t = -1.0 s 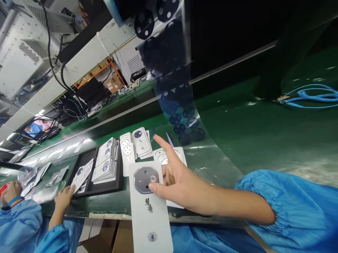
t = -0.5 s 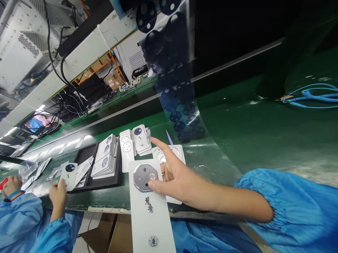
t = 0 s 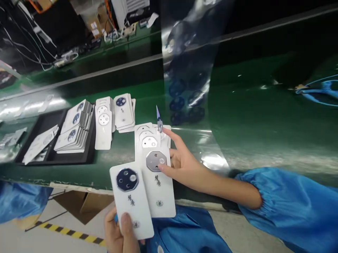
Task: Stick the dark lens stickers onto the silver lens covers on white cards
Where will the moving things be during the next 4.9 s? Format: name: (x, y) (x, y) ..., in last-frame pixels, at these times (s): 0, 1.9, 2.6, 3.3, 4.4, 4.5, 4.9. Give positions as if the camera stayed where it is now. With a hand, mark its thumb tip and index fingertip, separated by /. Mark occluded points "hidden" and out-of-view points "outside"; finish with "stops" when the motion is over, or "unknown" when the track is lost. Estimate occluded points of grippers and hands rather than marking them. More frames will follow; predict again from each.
white card with grey lens cover: (158, 183) (160, 181) (160, 180) (159, 180) (166, 188) (167, 187) (164, 185)
white card with dark lens cover: hidden (140, 192) (138, 189) (139, 188) (143, 183) (143, 182) (141, 181)
dark lens sticker: (160, 125) (155, 133) (154, 134) (153, 137) (162, 141) stops
right hand: (155, 166)/(161, 130) (155, 171)/(157, 135) (157, 171)/(156, 137) (156, 172)/(154, 140) (160, 167)/(165, 146) (161, 167)/(166, 147) (167, 168)/(165, 148)

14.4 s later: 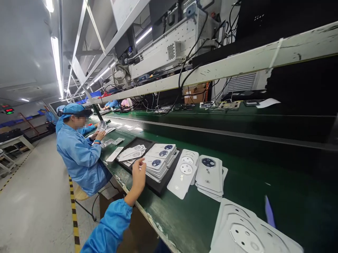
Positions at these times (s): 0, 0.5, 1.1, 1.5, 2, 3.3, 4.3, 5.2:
dark lens sticker: hidden hidden outside outside (261, 234) (248, 229) (249, 225) (249, 225)
white card with silver lens cover: (243, 241) (243, 241) (243, 241) (243, 241) outside (245, 251) (244, 248) (244, 247)
left hand: (145, 163)/(142, 160) (154, 168)/(150, 163) (171, 196)/(174, 191) outside outside outside outside outside

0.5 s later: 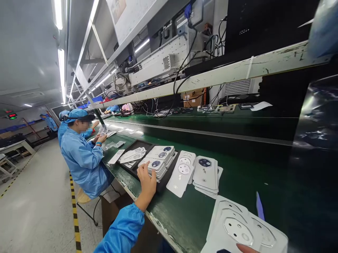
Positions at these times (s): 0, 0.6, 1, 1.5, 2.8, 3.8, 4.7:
dark lens sticker: hidden (233, 246) (252, 250) (249, 224) (238, 220) (239, 217) (239, 217)
white card with silver lens cover: (235, 238) (235, 238) (235, 238) (241, 251) (236, 243) (236, 240) (236, 239)
left hand: (154, 169)/(150, 164) (170, 193)/(172, 189) outside outside outside outside outside

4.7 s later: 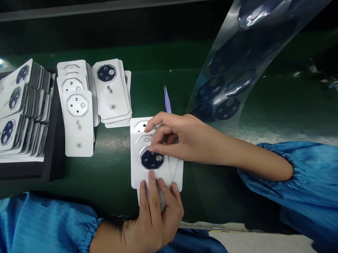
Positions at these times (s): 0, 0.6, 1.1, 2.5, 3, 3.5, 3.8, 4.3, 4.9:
dark lens sticker: (152, 159) (152, 159) (151, 159) (145, 160) (151, 160) (149, 159) (149, 159) (143, 162) (42, 219)
white card with silver lens cover: (152, 176) (152, 176) (152, 176) (149, 176) (152, 177) (151, 176) (149, 178) (141, 180) (18, 242)
left hand: (165, 191)/(175, 184) (165, 192)/(176, 186) (165, 192)/(175, 185) (169, 192)/(174, 185) (170, 193)/(175, 187) (171, 190)/(165, 182) (174, 191)/(163, 185) (154, 194)/(143, 183) outside
right hand: (151, 150)/(146, 135) (152, 149)/(146, 137) (151, 149)/(145, 138) (138, 158)/(149, 146) (141, 150)/(156, 138) (144, 138)/(153, 135) (146, 136)/(151, 136) (146, 141)/(151, 143) (146, 143)/(151, 145)

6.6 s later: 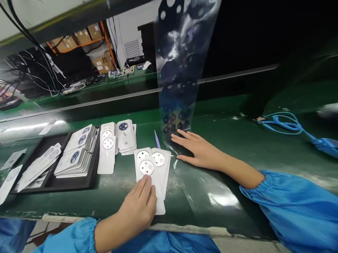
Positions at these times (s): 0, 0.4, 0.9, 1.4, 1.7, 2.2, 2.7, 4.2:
white card with silver lens cover: (149, 183) (148, 178) (147, 179) (141, 181) (146, 183) (146, 183) (146, 183) (148, 175)
clear film strip of dark stickers: (181, 77) (182, 95) (179, 91) (198, 101) (196, 113) (191, 107) (193, 98) (186, 120)
left hand: (152, 202)/(154, 190) (161, 198)/(157, 187) (159, 194)/(158, 189) (166, 205)/(170, 188) (184, 246)/(193, 220) (185, 241)/(188, 208) (179, 217)/(185, 197) (164, 217)/(165, 193)
right hand: (177, 156)/(170, 140) (177, 147)/(170, 142) (176, 157)/(168, 141) (202, 206)/(188, 182) (211, 227)/(198, 197) (189, 216)/(185, 175) (190, 188)/(184, 179) (149, 162)/(156, 160)

